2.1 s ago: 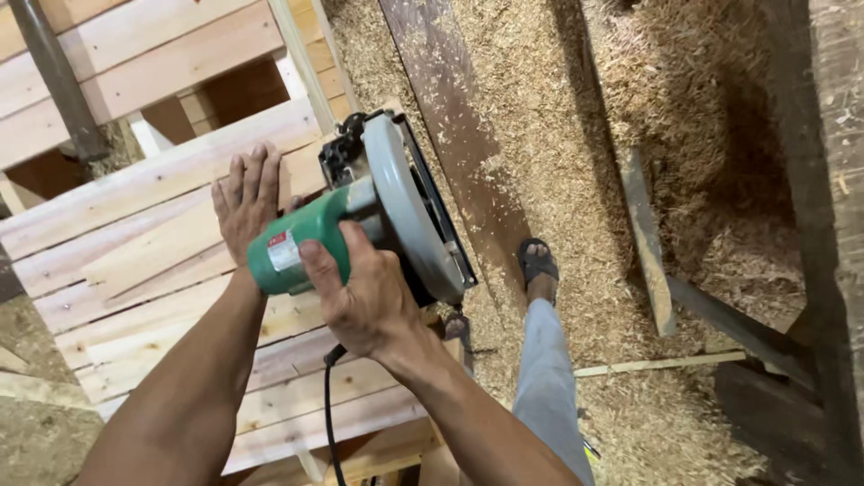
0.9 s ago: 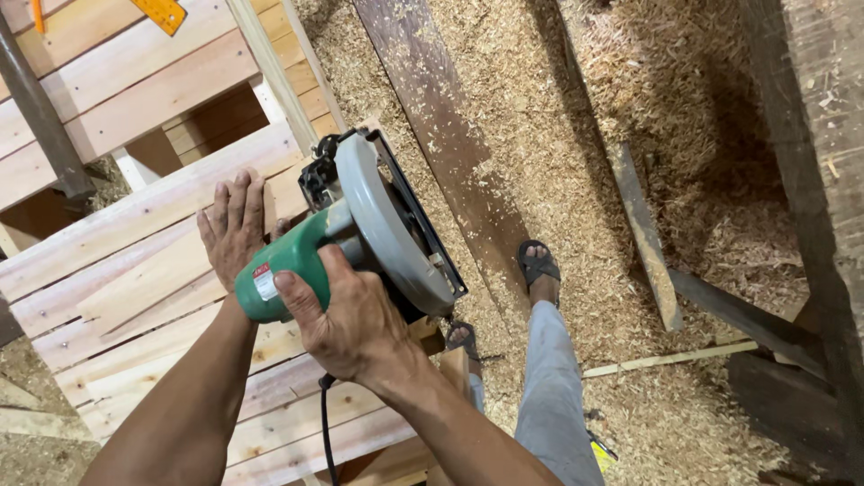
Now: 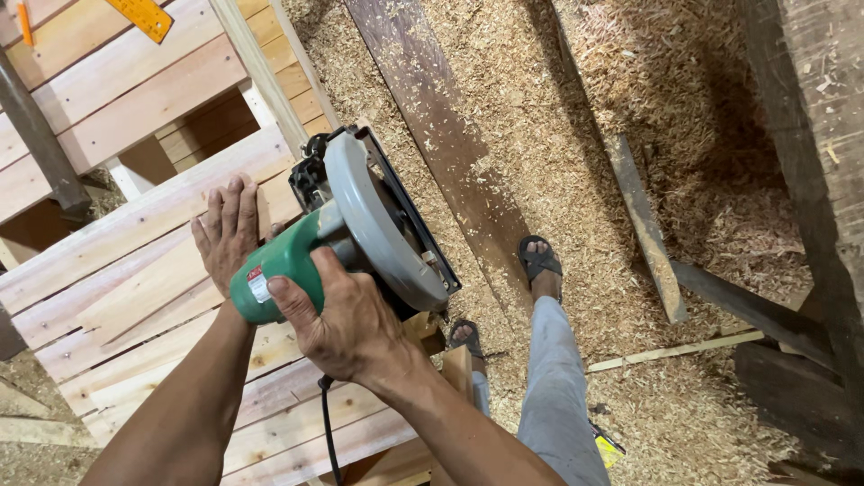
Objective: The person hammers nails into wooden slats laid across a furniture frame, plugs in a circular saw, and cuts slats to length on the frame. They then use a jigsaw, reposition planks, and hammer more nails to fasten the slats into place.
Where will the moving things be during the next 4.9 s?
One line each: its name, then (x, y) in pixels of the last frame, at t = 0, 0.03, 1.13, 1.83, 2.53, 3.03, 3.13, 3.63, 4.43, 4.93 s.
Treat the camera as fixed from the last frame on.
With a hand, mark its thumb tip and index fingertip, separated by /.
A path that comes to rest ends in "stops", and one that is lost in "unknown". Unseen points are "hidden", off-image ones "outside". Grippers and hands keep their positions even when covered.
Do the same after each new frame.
green circular saw: (343, 232) (343, 233) (339, 229) (337, 220) (334, 214) (333, 210) (333, 209) (330, 208) (329, 204) (325, 194)
left hand: (286, 225)/(251, 185) (286, 225)/(251, 185) (287, 223)/(251, 185) (275, 218)/(251, 185) (271, 222)/(252, 185) (273, 219)/(253, 187) (270, 219)/(252, 188) (271, 219)/(251, 186) (267, 222)/(252, 188) (263, 216)/(250, 186)
right hand: (271, 283)/(301, 274) (271, 283)/(301, 274) (272, 282)/(300, 273) (265, 275)/(293, 267) (263, 262)/(294, 257) (260, 258)/(290, 255) (259, 259)/(289, 253) (259, 256)/(289, 251) (264, 251)/(285, 244) (259, 243)/(285, 242)

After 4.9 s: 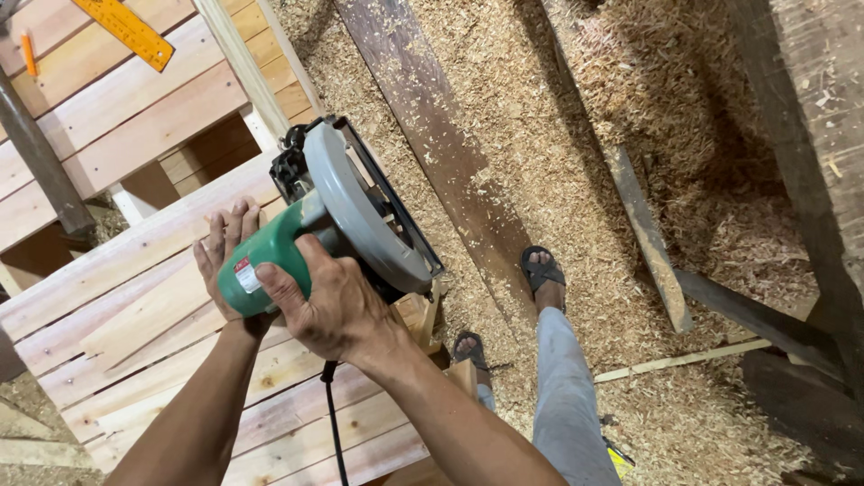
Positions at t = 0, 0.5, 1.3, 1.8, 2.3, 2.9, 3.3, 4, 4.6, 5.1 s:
green circular saw: (327, 220) (321, 210) (382, 370) (355, 424) (349, 398) (353, 346) (378, 342) (395, 241) (133, 222) outside
pale wooden slat: (188, 292) (188, 290) (198, 282) (187, 315) (164, 351) (173, 383) (184, 366) (151, 386) stops
left hand: (265, 236)/(251, 207) (279, 248)/(259, 212) (308, 225)/(269, 186) (305, 247)/(259, 206) (293, 276)/(259, 233) (282, 301)/(252, 263) (287, 307)/(253, 271) (288, 282)/(251, 276) (348, 344)/(373, 302) (487, 457)/(489, 441)
right hand: (261, 273)/(287, 267) (257, 256)/(282, 247) (325, 383)/(367, 368) outside/(336, 459) (266, 466)/(334, 426) (277, 425)/(329, 386) (307, 418)/(358, 382) (374, 274)/(383, 253) (75, 261)/(111, 248) outside

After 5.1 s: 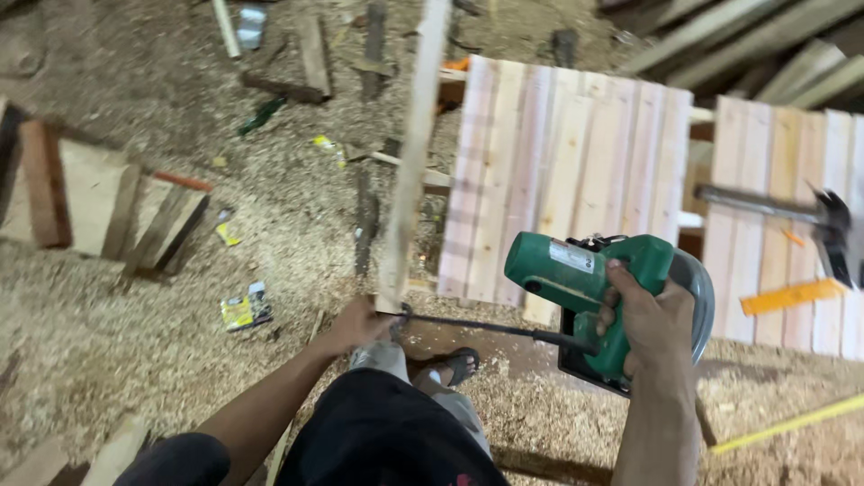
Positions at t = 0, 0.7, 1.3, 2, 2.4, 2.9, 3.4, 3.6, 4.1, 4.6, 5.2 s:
green circular saw: (618, 297) (568, 248) (809, 445) outside outside outside outside outside outside outside outside
long yellow strip: (790, 424) (790, 424) (790, 424) (790, 424) (790, 424) outside outside outside outside outside outside
left hand: (399, 320)/(397, 319) outside outside outside outside outside outside outside outside outside outside
right hand: (611, 263)/(610, 273) (577, 223)/(576, 235) (815, 426)/(804, 426) outside outside outside outside outside outside outside outside

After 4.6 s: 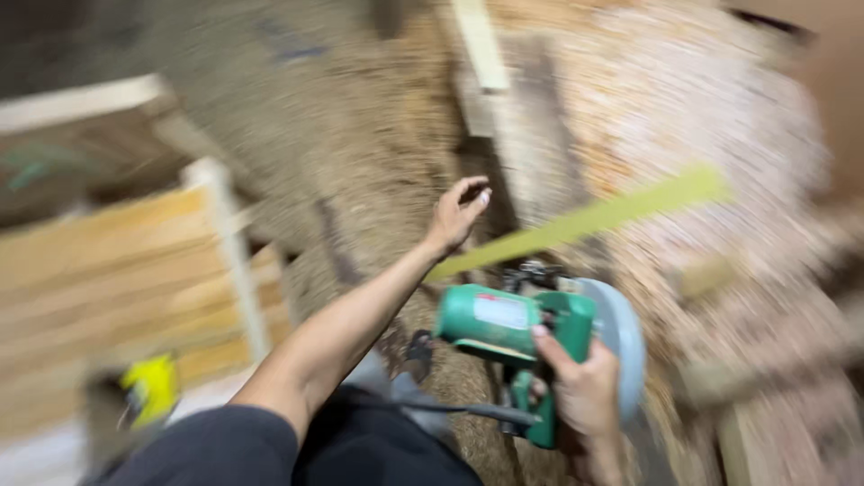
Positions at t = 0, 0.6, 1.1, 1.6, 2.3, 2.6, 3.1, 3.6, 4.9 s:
green circular saw: (545, 340) (314, 244) (249, 236) (272, 233) (266, 239) (309, 252) (306, 261) (283, 278) (241, 250)
golden-brown wooden slat: (95, 257) (95, 257) (87, 256) (85, 258) (147, 157) (154, 267) (158, 269) (159, 267) (131, 280)
left hand: (488, 191)/(486, 177) (160, 225)/(157, 232) (105, 227)/(100, 262) (106, 241)/(97, 278) (170, 206)/(109, 179) (184, 279)/(155, 241) (252, 250)/(237, 214) (225, 251)/(210, 225) (189, 247)/(184, 241)
right hand: (536, 332)/(538, 331) (306, 240)/(314, 238) (253, 246)/(256, 232) (274, 234)/(277, 225) (265, 234)/(274, 235) (303, 249)/(310, 250) (321, 231)/(314, 255) (289, 268)/(287, 278) (185, 255)/(203, 261)

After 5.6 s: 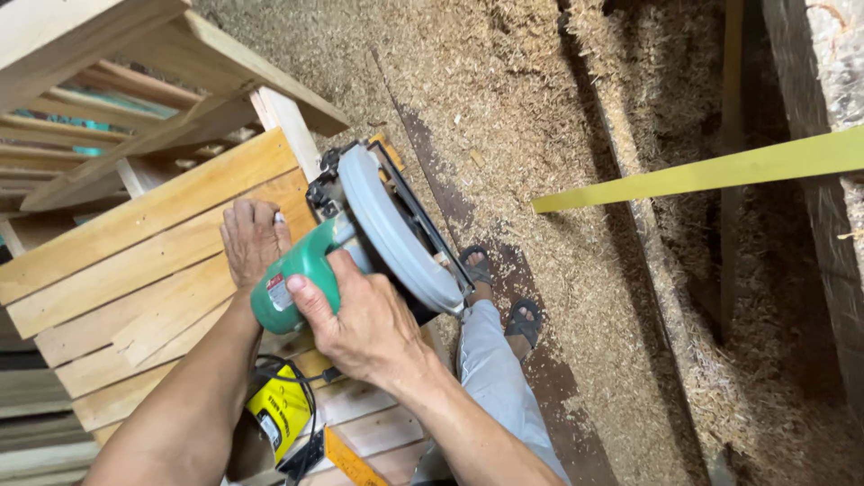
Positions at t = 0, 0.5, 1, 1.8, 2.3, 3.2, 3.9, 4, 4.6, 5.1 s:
green circular saw: (359, 246) (361, 238) (358, 236) (357, 228) (356, 222) (351, 212) (352, 207) (351, 208) (350, 205) (350, 212)
right hand: (295, 280)/(317, 271) (295, 276)/(316, 261) (296, 274)/(314, 257) (294, 266)/(310, 244) (288, 260)/(308, 239) (281, 240)/(306, 233) (282, 231)/(296, 216) (282, 231)/(296, 216) (285, 228)/(299, 220) (293, 225)/(308, 231)

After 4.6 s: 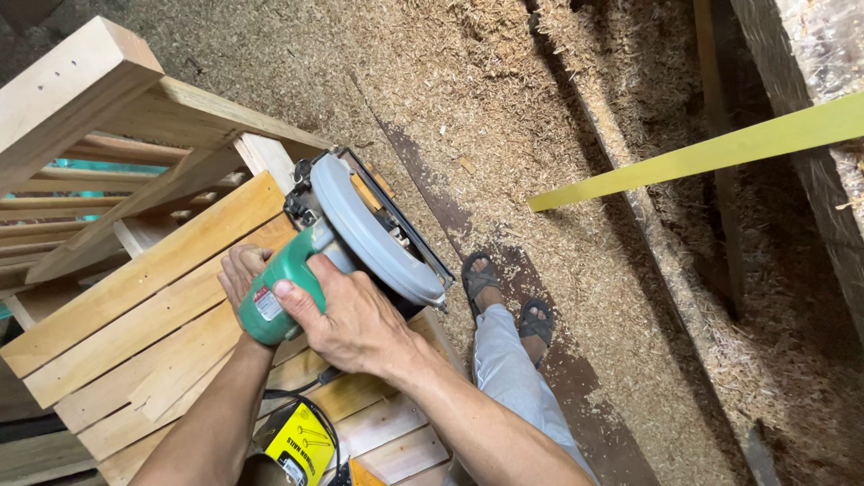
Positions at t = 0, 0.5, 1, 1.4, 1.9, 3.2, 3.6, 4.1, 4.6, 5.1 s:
green circular saw: (342, 248) (343, 255) (344, 259) (343, 255) (339, 247) (371, 333) (391, 353) (460, 386) (494, 448) outside
golden-brown wooden slat: (224, 331) (218, 331) (229, 320) (232, 326) (231, 323) (245, 315) (240, 314) (233, 317) stops
left hand: (280, 259)/(265, 255) (285, 266)/(271, 254) (256, 256)/(257, 257) (263, 267)/(256, 262) (264, 270)/(253, 263) (292, 261)/(272, 254) (283, 261)/(265, 244) (307, 327)/(285, 323) (403, 477)/(416, 445) outside
right hand: (279, 285)/(293, 269) (287, 279)/(304, 279) (285, 290)/(290, 276) (287, 289)/(301, 285) (283, 286)/(297, 277) (337, 333)/(361, 319) (357, 335)/(384, 346) (416, 400)/(442, 374) (455, 451)/(452, 431) outside

